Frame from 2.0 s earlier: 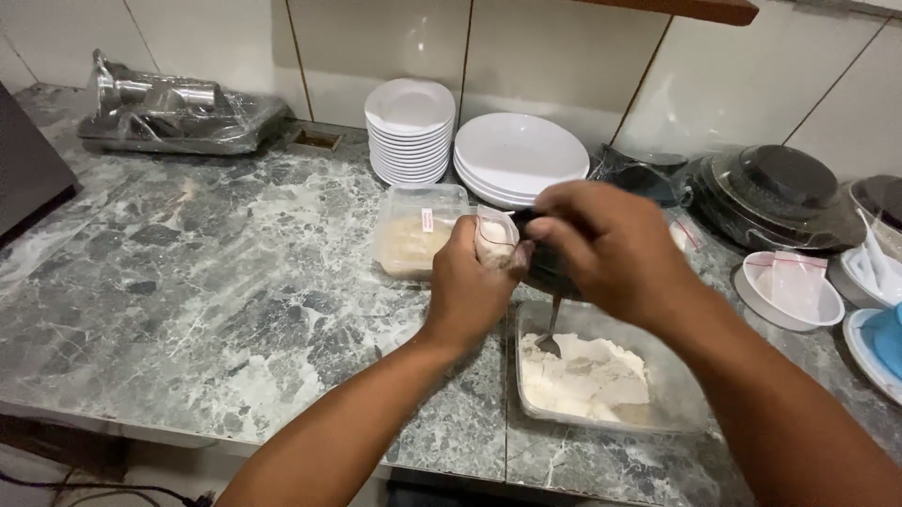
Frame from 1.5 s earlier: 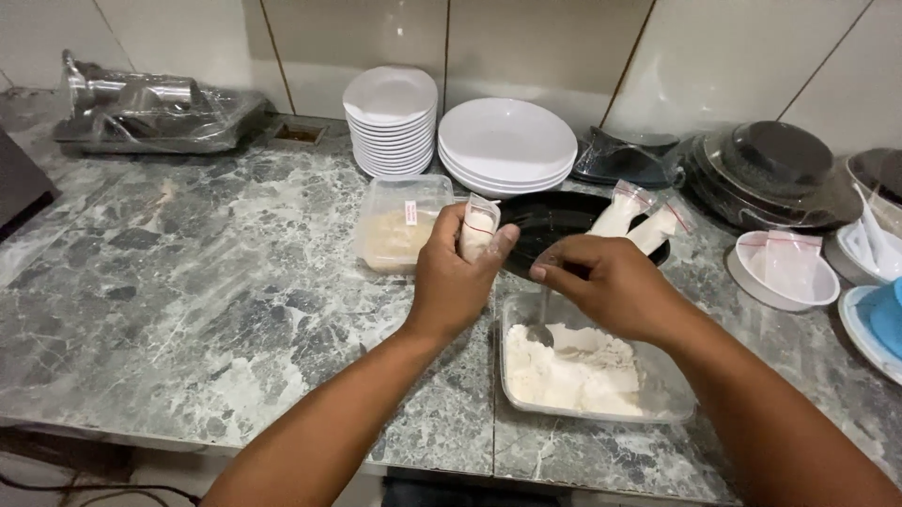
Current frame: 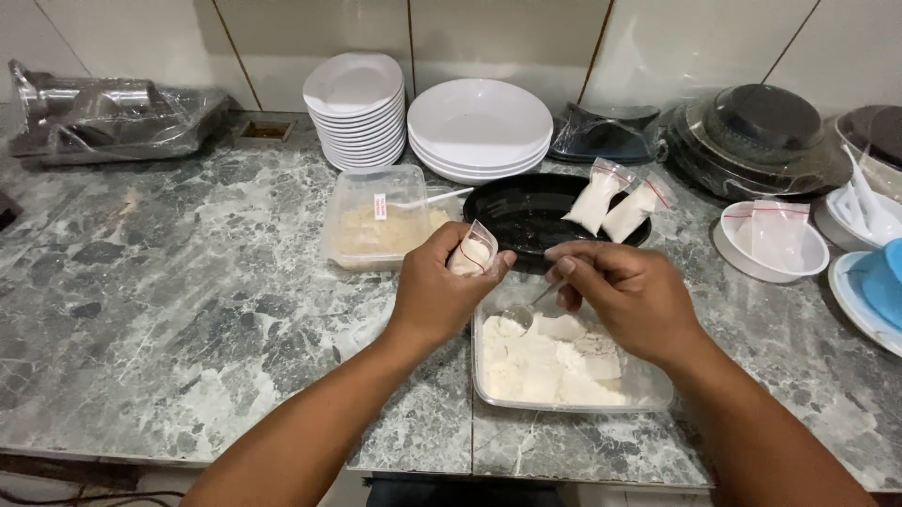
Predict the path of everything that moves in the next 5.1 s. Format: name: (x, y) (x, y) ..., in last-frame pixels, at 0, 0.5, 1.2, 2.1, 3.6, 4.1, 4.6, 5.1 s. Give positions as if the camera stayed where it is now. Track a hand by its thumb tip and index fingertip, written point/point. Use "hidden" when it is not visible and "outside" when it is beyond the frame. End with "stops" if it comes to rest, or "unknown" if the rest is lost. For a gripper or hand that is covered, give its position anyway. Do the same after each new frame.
metal spoon: (544, 294) (547, 296) (549, 212) (541, 292) (495, 222) (545, 296) (538, 299) (599, 232)
left hand: (509, 255)/(486, 250) (511, 257)/(487, 241) (499, 269)/(488, 239) (503, 250)/(480, 239) (499, 247)/(486, 230) (506, 250)/(482, 238) stops
right hand: (568, 263)/(552, 250) (577, 252)/(562, 246) (608, 149)/(588, 154) (585, 268)/(570, 256) (532, 207)/(521, 188) (598, 269)/(580, 264) (575, 274)/(564, 265) (691, 179)/(669, 171)

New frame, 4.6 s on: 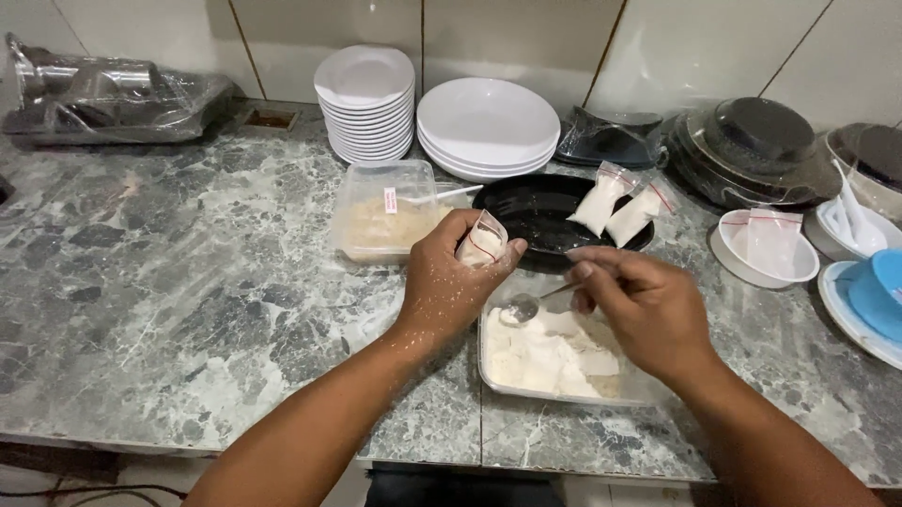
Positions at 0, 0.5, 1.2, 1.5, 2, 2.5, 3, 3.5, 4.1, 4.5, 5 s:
small zip bag filled with white powder: (481, 242) (481, 242) (476, 238) (474, 236) (465, 230) (449, 223) (437, 222) (434, 211) (574, 170) (625, 201) (624, 217)
metal spoon: (552, 294) (615, 230) (616, 231) (535, 299) stops
left hand: (519, 240)/(495, 230) (520, 246)/(497, 235) (514, 242)/(491, 232) (512, 238)/(486, 223) (507, 231)/(484, 227) (489, 223)/(464, 219) (469, 224)/(459, 212) (473, 221)/(440, 187) (477, 208)/(469, 253) (469, 208)/(477, 239) (476, 213)/(475, 249)
right hand: (587, 271)/(576, 263) (707, 183)/(685, 174) (687, 178)/(665, 163) (546, 259)/(534, 240) (463, 326)/(457, 285) (384, 383)/(360, 366) (421, 249)/(452, 164) (459, 209)/(455, 201) (614, 138)/(609, 136) (657, 177)/(654, 172) (650, 203)/(657, 203)

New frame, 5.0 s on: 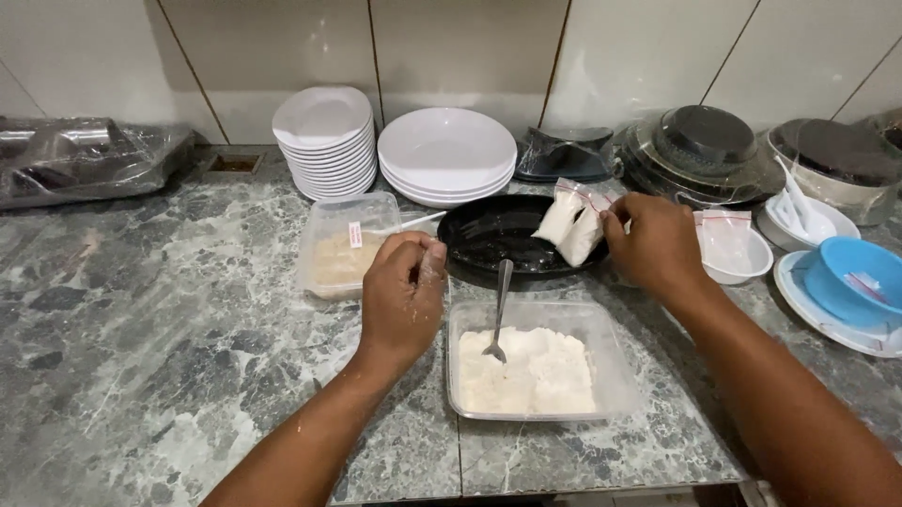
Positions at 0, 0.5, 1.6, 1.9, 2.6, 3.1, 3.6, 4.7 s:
small zip bag filled with white powder: (584, 231) (578, 240) (581, 235) (581, 237) (593, 234) (605, 231) stops
left hand: (433, 243)/(437, 278) (428, 241)/(437, 273) (418, 235)/(430, 266) (429, 239)/(428, 284) (444, 220)/(441, 199) (410, 205)/(426, 190) (238, 238)/(428, 189) (118, 488)/(396, 331)
right hand: (606, 216)/(613, 215) (589, 190)/(601, 183) (577, 195)/(592, 194) (572, 187)/(595, 193) (539, 209)/(532, 159) (433, 302)/(425, 151) (447, 229)/(451, 142) (486, 325)/(454, 215)

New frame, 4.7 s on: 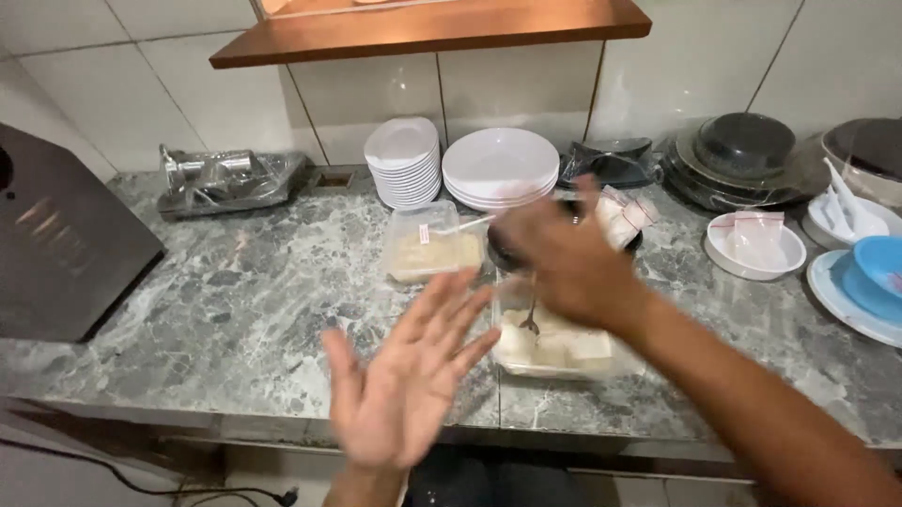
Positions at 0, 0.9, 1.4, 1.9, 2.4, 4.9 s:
left hand: (320, 333)/(447, 273) (404, 356)/(401, 328) (407, 359)/(405, 332) (407, 361)/(398, 335) (456, 282)/(467, 281) (478, 235)/(489, 238)
right hand: (507, 282)/(490, 212) (705, 273)/(697, 251) (694, 275)/(689, 254) (699, 278)/(694, 255) (607, 261)/(607, 237) (602, 282)/(611, 262)

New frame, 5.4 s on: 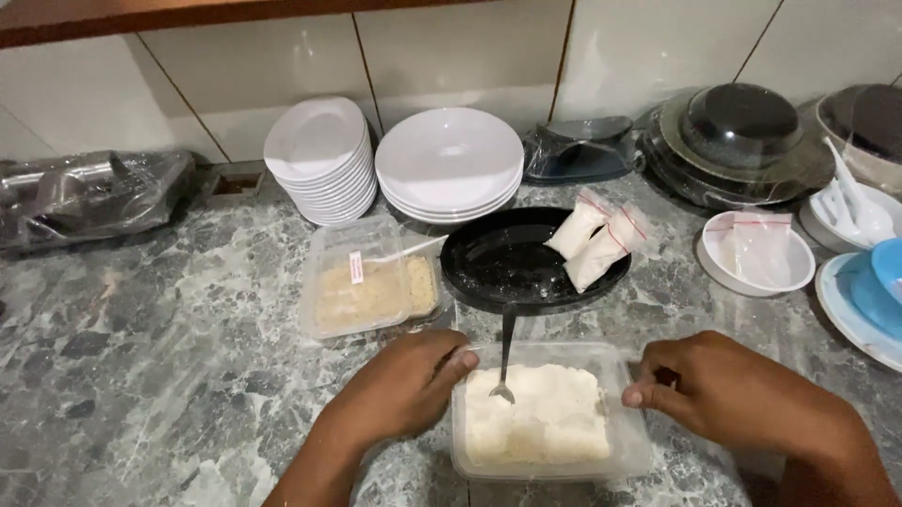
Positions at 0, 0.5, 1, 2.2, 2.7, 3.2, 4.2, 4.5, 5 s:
empty clear zip bag with red stripe: hidden hidden outside outside outside (871, 311) (379, 321) (392, 324) (409, 341)
left hand: (473, 350)/(456, 378) (465, 359)/(474, 369) (470, 360)/(474, 370) (445, 336)/(453, 322) (448, 338)/(456, 320) (448, 337)/(455, 321) (401, 324)/(408, 313) (413, 327)/(413, 322) (423, 339)/(427, 333)
right hand: (621, 401)/(650, 403) (589, 393)/(606, 391) (613, 336)/(629, 343) (837, 370)/(864, 364) (876, 363)/(873, 352) (884, 331)/outside (430, 325)/(418, 268) (449, 326)/(445, 298) (443, 340)/(445, 321)

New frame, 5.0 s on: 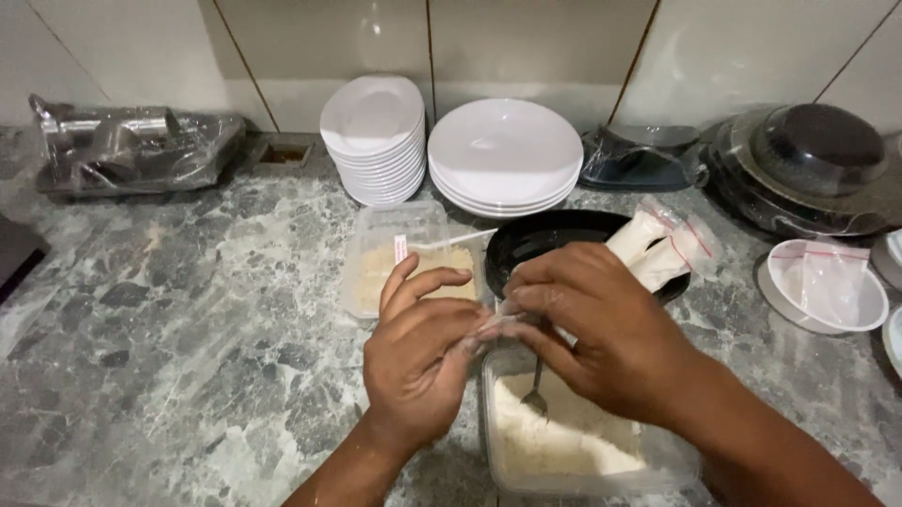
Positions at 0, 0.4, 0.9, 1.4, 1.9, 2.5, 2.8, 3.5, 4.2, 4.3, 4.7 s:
empty clear zip bag with red stripe: (492, 327) (498, 332) (496, 357) (490, 342) (501, 353) (497, 364) (500, 373) (501, 383) (531, 360) stops
left hand: (486, 328)/(491, 323) (482, 328)/(479, 334) (512, 362)/(511, 290) (496, 341)/(487, 314) (482, 349)/(490, 301) (499, 353)/(490, 326) (491, 345)/(493, 329) (524, 343)/(512, 355) (549, 335)/(512, 365) (551, 336)/(519, 358) (546, 332)/(518, 354)
right hand: (506, 332)/(511, 312) (511, 323)/(517, 316) (523, 359)/(506, 343) (485, 360)/(485, 370) (481, 369)/(515, 378) (492, 381)/(510, 390) (503, 392)/(504, 390) (503, 406)/(503, 400) (493, 408)/(504, 394) (495, 402)/(507, 389) (503, 414)/(509, 390)

